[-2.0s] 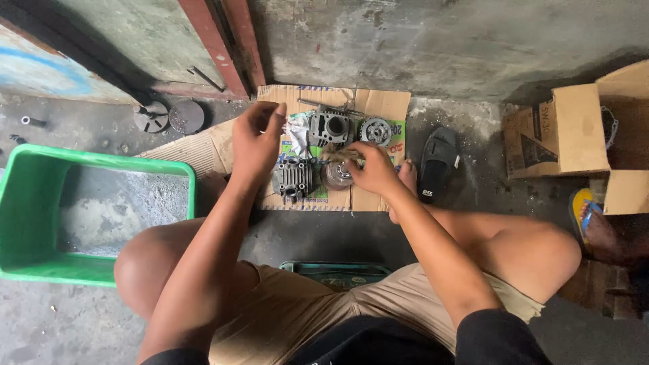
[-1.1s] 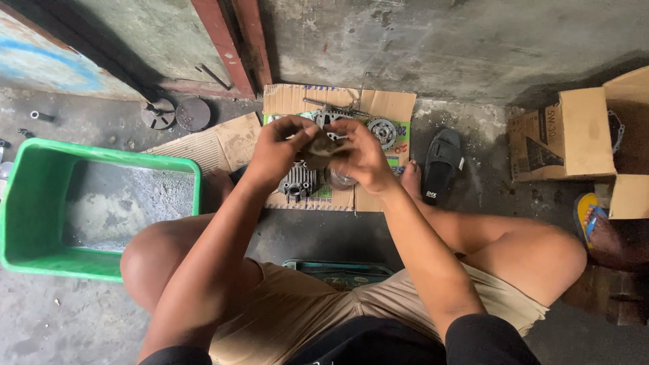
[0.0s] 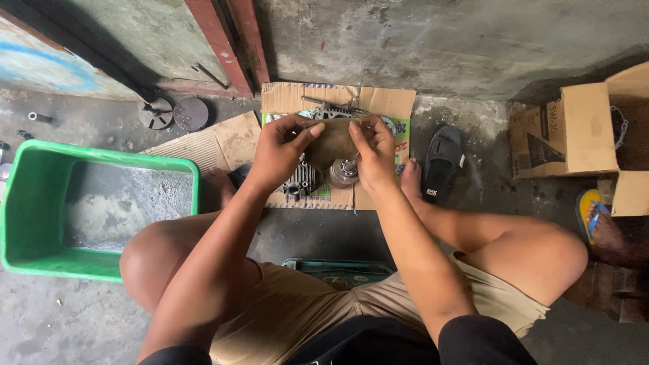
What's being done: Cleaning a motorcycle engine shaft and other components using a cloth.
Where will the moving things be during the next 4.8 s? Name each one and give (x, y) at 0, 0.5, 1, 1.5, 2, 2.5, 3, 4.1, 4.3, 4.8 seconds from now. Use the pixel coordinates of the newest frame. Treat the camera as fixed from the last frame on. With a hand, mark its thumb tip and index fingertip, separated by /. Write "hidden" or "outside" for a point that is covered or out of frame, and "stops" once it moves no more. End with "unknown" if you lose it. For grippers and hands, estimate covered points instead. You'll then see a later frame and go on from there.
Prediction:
brown cloth rag: (331, 140) (332, 141) (376, 118) (366, 100) (354, 94) (367, 103) (361, 99) (322, 70) (336, 68) (372, 17)
metal shaft with hinged lever arm: (338, 105) (338, 105) (338, 105) (338, 105) (338, 105) (348, 100) (373, 79) (236, 69) (228, 67) (260, 76)
left hand: (323, 126)/(318, 131) (323, 127)/(321, 124) (308, 104)/(310, 110) (322, 101)/(321, 107) (330, 103)/(329, 109) (330, 101)/(330, 108) (335, 99)/(325, 99) (241, 72)/(239, 77) (233, 72)/(231, 71) (268, 79)/(256, 70)
right hand: (351, 122)/(354, 123) (337, 125)/(339, 134) (391, 109)/(400, 102) (358, 105)/(366, 103) (355, 99)/(359, 112) (368, 104)/(371, 108) (376, 90)/(380, 91) (348, 81)/(337, 23) (361, 69)/(345, 24) (391, 33)/(391, 31)

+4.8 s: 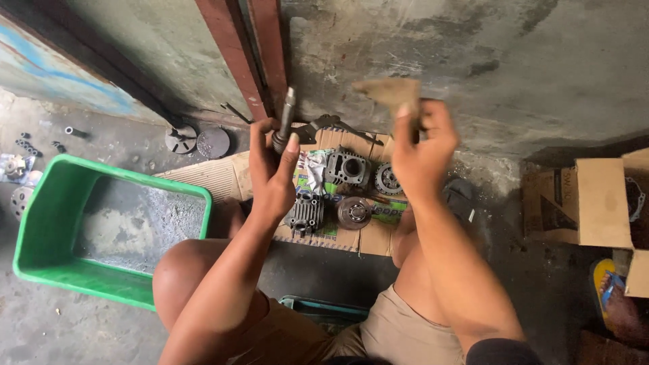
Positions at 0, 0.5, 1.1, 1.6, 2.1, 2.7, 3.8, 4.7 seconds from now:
brown cloth rag: (393, 94) (344, 152) (356, 155) (354, 157) (364, 154) (400, 116) (384, 108) (418, 107)
metal shaft with hinged lever arm: (283, 134) (289, 147) (296, 152) (298, 159) (285, 153) (296, 152) (327, 149) (356, 139)
left hand: (290, 138)/(281, 128) (298, 157)/(289, 140) (301, 156)/(297, 139) (327, 145)/(326, 148) (312, 131)/(311, 142) (321, 134)/(321, 144) (352, 131)/(349, 141) (381, 127)/(377, 138)
right hand: (410, 110)/(410, 107) (352, 140)/(351, 127) (371, 133)/(362, 160) (361, 134)/(365, 164) (370, 130)/(382, 163) (423, 103)/(410, 132) (384, 114)/(388, 141) (415, 113)/(417, 140)

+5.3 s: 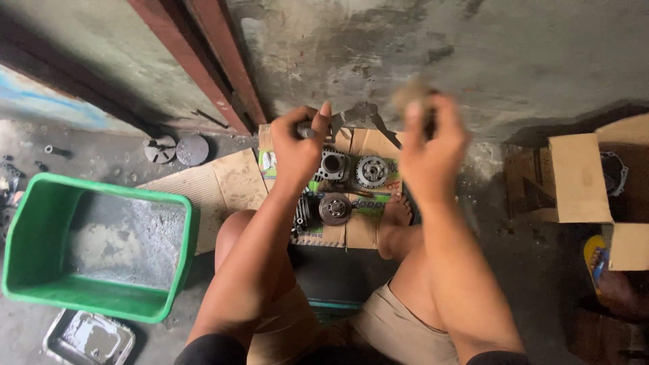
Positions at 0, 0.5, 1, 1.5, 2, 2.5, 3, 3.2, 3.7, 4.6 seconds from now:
brown cloth rag: (414, 98) (365, 101) (395, 120) (395, 98) (387, 99) (400, 129) (416, 152) (425, 159) (391, 120) (414, 104)
metal shaft with hinged lever arm: (314, 129) (326, 129) (352, 125) (353, 113) (347, 122) (357, 144) (375, 145) (379, 143) (359, 125) (368, 133)
left hand: (329, 107)/(332, 130) (332, 105)/(339, 130) (361, 106)/(361, 132) (367, 97)/(364, 120) (359, 102)/(359, 127) (371, 123)/(368, 148) (396, 123)/(385, 151) (400, 121)/(393, 146) (370, 99)/(369, 128) (379, 103)/(377, 133)
right hand: (418, 107)/(414, 109) (369, 116)/(364, 115) (391, 124)/(402, 114) (397, 100)/(399, 97) (387, 101)/(391, 100) (390, 129)/(395, 131) (405, 147)/(409, 164) (424, 128)/(422, 150) (379, 134)/(379, 122) (412, 111)/(415, 91)

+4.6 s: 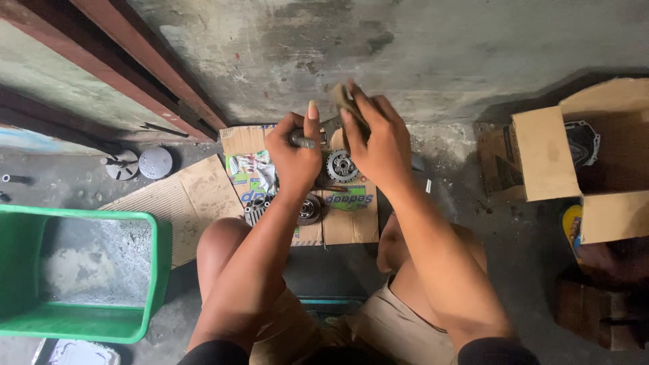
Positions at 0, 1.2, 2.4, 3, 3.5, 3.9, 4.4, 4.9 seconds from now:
brown cloth rag: (347, 103) (361, 124) (387, 150) (334, 102) (370, 96) (400, 70) (381, 92) (388, 100)
metal shaft with hinged lever arm: (304, 138) (296, 134) (289, 125) (289, 123) (286, 122) (294, 122) (305, 123) (308, 125)
left hand: (310, 106)/(315, 137) (294, 105)/(303, 139) (275, 102)/(291, 131) (280, 101)/(296, 130) (274, 103)/(290, 128) (281, 103)/(295, 129) (295, 105)/(305, 131) (298, 104)/(309, 130)
right hand: (346, 111)/(347, 89) (346, 115)/(344, 114) (368, 114)/(381, 152) (346, 117)/(340, 94) (377, 102)/(377, 96) (406, 80)/(409, 88) (386, 97)/(399, 84) (378, 96)/(394, 97)

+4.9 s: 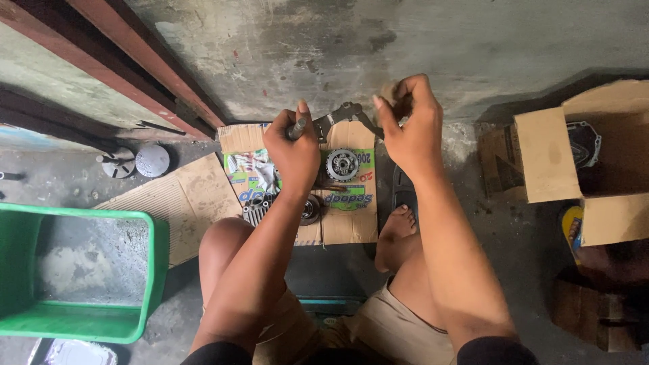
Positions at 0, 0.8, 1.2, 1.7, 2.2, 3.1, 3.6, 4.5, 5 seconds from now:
brown cloth rag: (389, 101) (359, 110) (352, 123) (353, 135) (375, 143) (352, 131) (355, 137) (351, 146) (355, 131)
metal shaft with hinged lever arm: (307, 126) (304, 124) (307, 129) (295, 126) (289, 125) (294, 139) (303, 147) (313, 153) (324, 127)
left hand: (297, 105)/(309, 132) (295, 105)/(307, 131) (297, 104)/(309, 135) (283, 101)/(297, 130) (272, 98)/(289, 130) (301, 103)/(307, 140) (318, 113)/(311, 146) (331, 123)/(322, 152) (351, 128)/(336, 117)
right hand: (379, 98)/(396, 98) (360, 118)/(368, 121) (362, 116)/(361, 125) (359, 123)/(362, 141) (378, 131)/(378, 139) (354, 114)/(355, 150) (349, 132)/(357, 146) (339, 141)/(349, 152) (349, 130)/(351, 144)

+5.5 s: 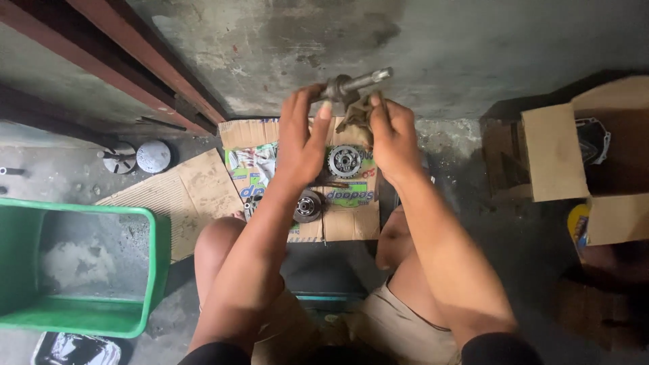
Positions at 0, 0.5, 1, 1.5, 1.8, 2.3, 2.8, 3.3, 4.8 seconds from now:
brown cloth rag: (357, 115) (346, 138) (346, 100) (355, 108) (356, 107) (351, 102) (355, 116) (366, 109) (361, 108)
metal shaft with hinged lever arm: (339, 90) (334, 110) (334, 124) (339, 131) (336, 136) (343, 120) (342, 142) (353, 127) (348, 127)
left hand: (327, 103)/(327, 85) (316, 103)/(315, 132) (324, 108)/(335, 143) (328, 111)/(344, 142) (333, 140)/(339, 153) (339, 128)/(353, 144) (331, 134)/(341, 157) (339, 125)/(334, 115) (333, 126)/(339, 119)
right hand: (374, 99)/(360, 126) (340, 123)/(340, 117) (341, 119)/(350, 88) (349, 111)/(353, 111) (348, 111)/(351, 111) (341, 110)/(351, 114) (346, 129)/(353, 128) (353, 110)/(360, 108) (349, 111)/(360, 121)

